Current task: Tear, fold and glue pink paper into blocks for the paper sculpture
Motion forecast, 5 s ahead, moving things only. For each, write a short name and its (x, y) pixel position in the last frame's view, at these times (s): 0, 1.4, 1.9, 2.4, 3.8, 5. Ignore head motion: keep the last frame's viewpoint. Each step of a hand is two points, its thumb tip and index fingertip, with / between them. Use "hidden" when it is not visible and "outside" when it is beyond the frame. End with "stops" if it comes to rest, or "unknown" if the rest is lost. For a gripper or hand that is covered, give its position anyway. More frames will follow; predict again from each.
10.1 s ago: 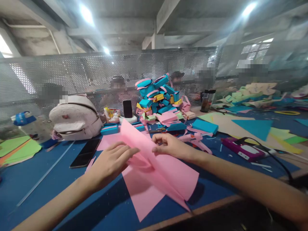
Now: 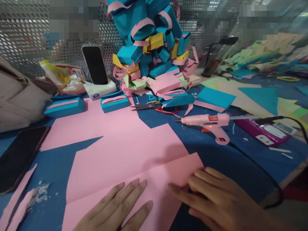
creased pink paper sheet: (142, 196) (143, 208) hidden (125, 212) outside outside
left hand: outside/(153, 207) outside/(160, 230) unknown
right hand: (190, 202)/(169, 188) outside/(227, 216) (167, 205)/(147, 162) (160, 160)/(162, 160) outside/(165, 176) outside/(103, 211)

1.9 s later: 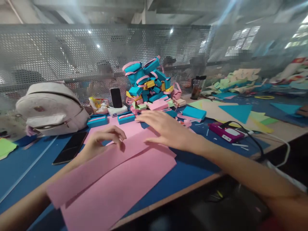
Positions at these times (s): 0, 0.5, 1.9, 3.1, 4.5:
creased pink paper sheet: (116, 175) (132, 166) (133, 174) (136, 172) (132, 164)
left hand: (123, 144)/(122, 152) (117, 158)/(118, 155) (107, 202)/(111, 172) (116, 202)/(122, 173) (118, 141)/(124, 140)
right hand: (145, 141)/(139, 125) (151, 142)/(152, 142) (162, 177)/(154, 152) (127, 187)/(122, 162) (157, 172)/(144, 169)

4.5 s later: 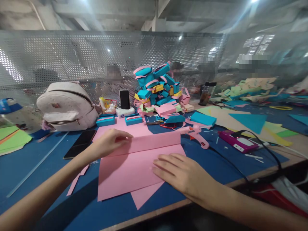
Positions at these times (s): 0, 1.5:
creased pink paper sheet: (141, 164) (136, 159)
left hand: (128, 140)/(133, 140) (128, 155)/(136, 144)
right hand: (166, 174)/(153, 170) (149, 149)/(151, 151)

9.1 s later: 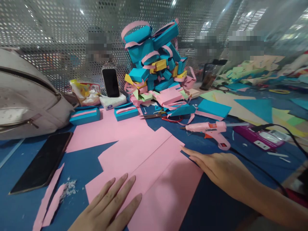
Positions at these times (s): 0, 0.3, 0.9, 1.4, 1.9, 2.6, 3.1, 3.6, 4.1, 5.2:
creased pink paper sheet: (142, 168) (144, 169) (141, 188) (150, 185) (149, 197) (150, 220) outside outside (146, 151) (125, 164)
left hand: outside/(143, 197) (123, 211)/(138, 193) (123, 178)/(120, 169) (126, 185)/(123, 185) outside/(120, 208) outside/(141, 230) unknown

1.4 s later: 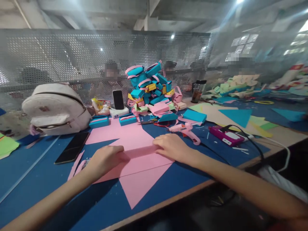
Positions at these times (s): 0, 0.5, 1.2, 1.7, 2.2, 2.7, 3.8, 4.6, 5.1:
creased pink paper sheet: (137, 159) (136, 165) (131, 163) (131, 169) (133, 170) (133, 134) (120, 134) (120, 140) (129, 135)
left hand: (123, 157)/(121, 158) (99, 182)/(118, 171) (120, 164)/(126, 164) (78, 196)/(95, 185) (60, 204)/(82, 190) unknown
right hand: (156, 149)/(157, 148) (157, 169)/(156, 164) (134, 163)/(133, 162) (158, 157)/(155, 160) (180, 152)/(171, 157) (165, 141)/(164, 147) (138, 137)/(135, 130) (124, 147)/(118, 140) (142, 126)/(139, 126)

